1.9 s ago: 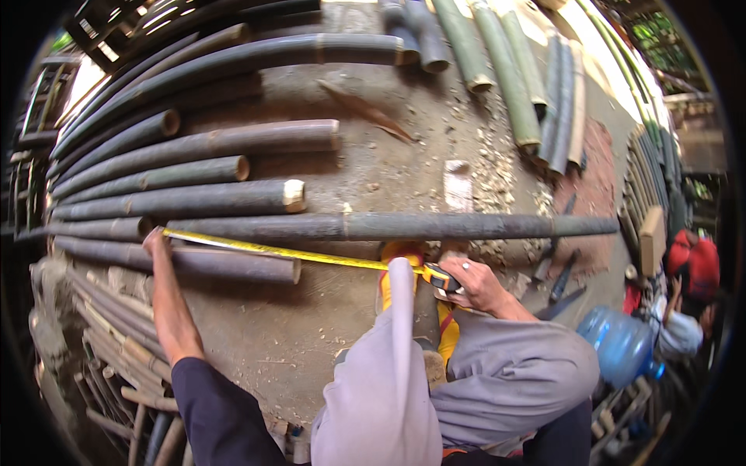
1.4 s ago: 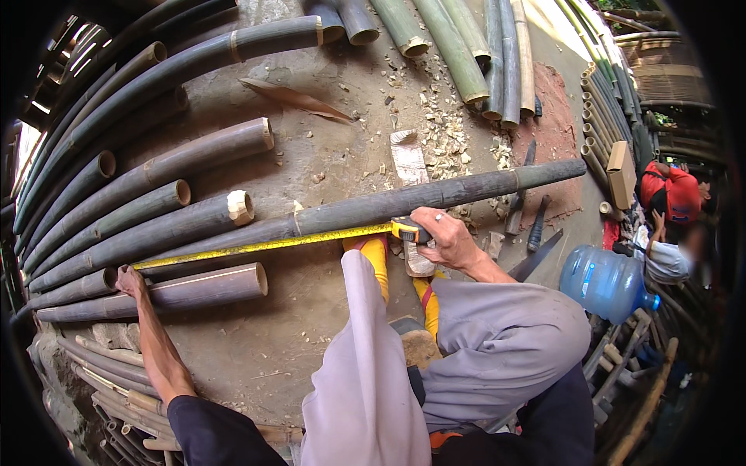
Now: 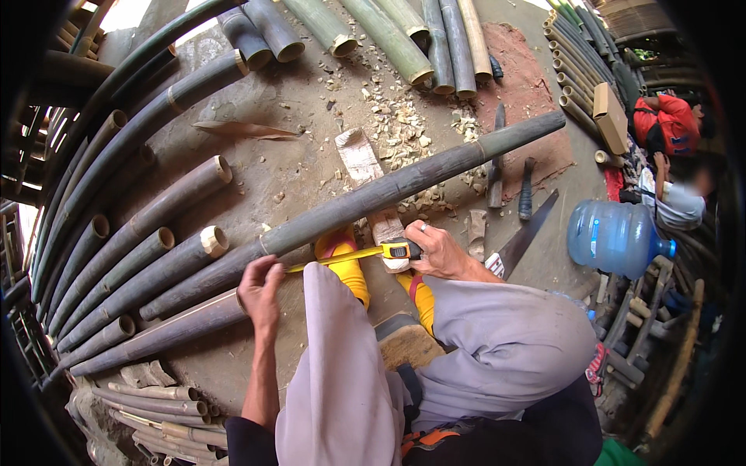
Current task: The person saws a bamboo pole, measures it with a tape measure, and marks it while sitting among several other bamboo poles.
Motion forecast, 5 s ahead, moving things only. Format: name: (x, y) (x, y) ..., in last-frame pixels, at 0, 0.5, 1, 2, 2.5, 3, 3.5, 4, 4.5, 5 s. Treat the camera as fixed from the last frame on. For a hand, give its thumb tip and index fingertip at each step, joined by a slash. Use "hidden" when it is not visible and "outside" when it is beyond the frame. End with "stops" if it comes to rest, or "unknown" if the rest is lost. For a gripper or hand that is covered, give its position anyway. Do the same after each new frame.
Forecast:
long dark bamboo pole: (338, 212) (357, 200) (369, 178) (350, 183) (349, 186) (354, 189) stops
yellow and black tape measure: (400, 250) (488, 301) hidden hidden (504, 322) stops
hand saw with flag-patterned handle: (520, 241) (520, 241) (520, 241) (543, 255) (588, 251) (501, 234) (500, 239) (497, 236) (499, 236) (520, 266)
left hand: (273, 269)/(267, 259) (332, 235)/(322, 209) (332, 222)/(332, 180) (337, 213)/(333, 193) (337, 215)/(333, 196) (402, 177)/(385, 156) (406, 176)/(389, 165) stops
right hand: (413, 258)/(411, 237) (478, 307)/(491, 301) (476, 336)/(486, 331) (485, 296)/(495, 287) (535, 312)/(537, 309) (480, 299)/(494, 274) (478, 312)/(488, 287) (475, 311)/(483, 287) (483, 318)/(488, 294) (488, 339)/(494, 317)

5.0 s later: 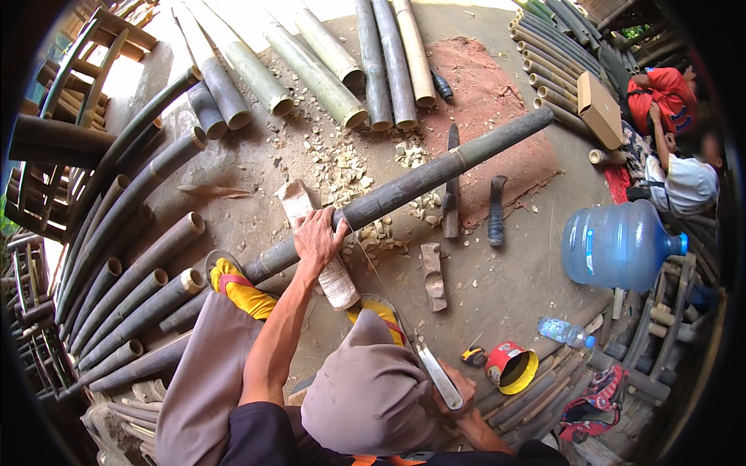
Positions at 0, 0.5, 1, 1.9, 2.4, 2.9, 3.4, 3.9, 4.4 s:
hand saw with flag-patterned handle: (390, 305) (392, 306) (391, 301) (389, 291) (384, 284) (389, 306) (375, 275) (371, 265) (370, 265)
left hand: (344, 220)/(331, 210) (345, 233)/(332, 212) (336, 236)/(330, 221) stops
right hand: (431, 378)/(436, 355) (432, 378)/(436, 358) (434, 382)/(437, 363) (425, 368)/(430, 348) (422, 363)/(428, 339) (429, 384)/(435, 364) (413, 367)/(423, 336) (399, 353)/(417, 318) (406, 350)/(416, 319)

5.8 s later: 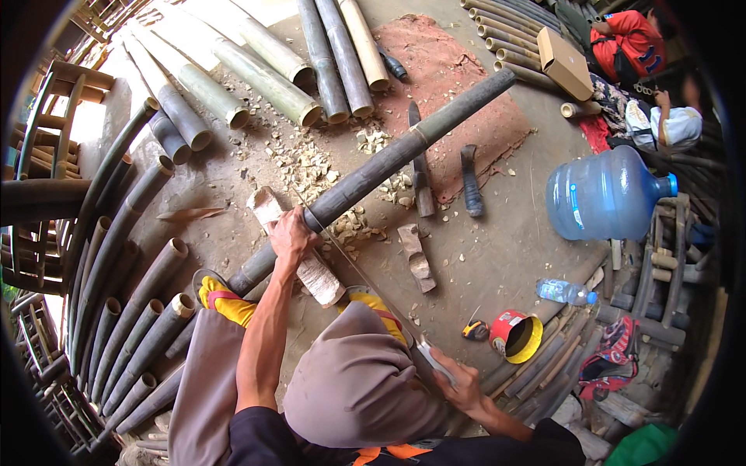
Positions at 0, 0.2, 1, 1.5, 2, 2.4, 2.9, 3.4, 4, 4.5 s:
hand saw with flag-patterned handle: (375, 291) (329, 225) (370, 288) (372, 286) (371, 286) (338, 252) (329, 240) (323, 220) (333, 233) (316, 211)
right hand: (429, 359)/(427, 337) (376, 296)/(373, 269) (428, 355)/(425, 335) (431, 360)/(429, 339) (434, 359)/(432, 339) (394, 314)/(392, 290) (384, 301)/(381, 277) (374, 286)/(371, 263) (384, 292)/(380, 269) (362, 267)/(359, 245)

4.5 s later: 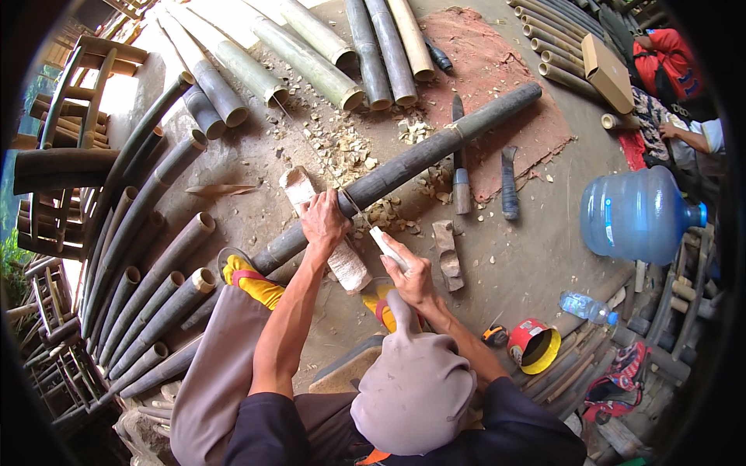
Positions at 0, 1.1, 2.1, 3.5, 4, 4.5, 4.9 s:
long dark bamboo pole: (322, 219) (330, 217) (330, 217) (266, 265) (319, 244) (166, 190) (293, 246)
short dark bamboo section: hidden (440, 109) (449, 113) (379, 62) stops
yellow and black tape measure: (495, 336) (495, 336) (495, 336) hidden hidden (494, 310) (450, 299)
hand saw with flag-patterned handle: (350, 200) (528, 215) (541, 224) (520, 241) stops
left hand: (339, 216)/(333, 199) (352, 161)/(350, 124) (412, 202)/(407, 185) (248, 260)/(255, 262) (323, 251)/(323, 243) (179, 204)/(175, 180) (274, 273)/(270, 246)
right hand: (389, 261)/(389, 239) (510, 299)/(523, 286) (509, 290)/(524, 280) (468, 348)/(479, 336) (475, 332)/(487, 324) (490, 309)/(496, 308) (458, 283)/(454, 291)

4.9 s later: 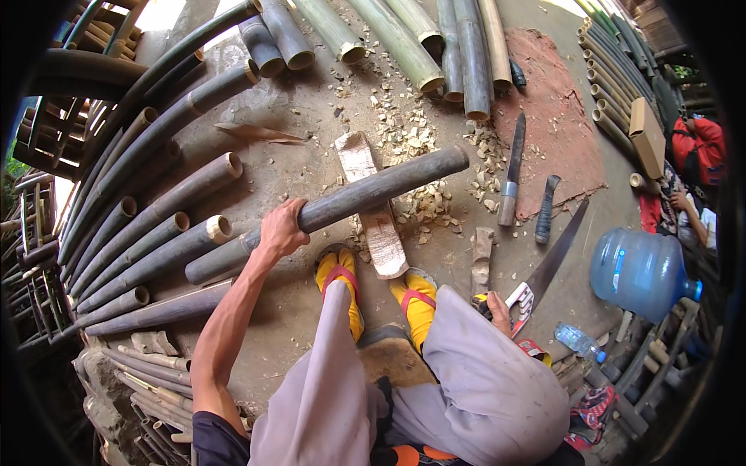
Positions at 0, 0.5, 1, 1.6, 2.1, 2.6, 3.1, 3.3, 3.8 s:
long dark bamboo pole: (321, 212) (325, 215) (325, 215) (325, 215) (325, 215) (325, 215) (320, 207) (319, 206) (292, 215)
yellow and black tape measure: (483, 305) (403, 259) (411, 246) (480, 182) (464, 178) (371, 268) (462, 305) (467, 342) (478, 336)
left hand: (304, 237)/(306, 206) (375, 258)/(376, 252) (199, 256)/(200, 260) (187, 263)/(188, 265) (185, 266)/(179, 262) (169, 265)/(169, 262) (388, 238)/(386, 218) (424, 199)/(422, 159) (418, 197)/(416, 161)
right hand: (492, 292)/(483, 298) (401, 272)/(410, 248) (410, 254)/(409, 236) (480, 184)/(483, 169) (476, 177)/(478, 163) (390, 277)/(389, 261) (462, 316)/(474, 304) (469, 344)/(481, 331) (498, 326)/(511, 313)

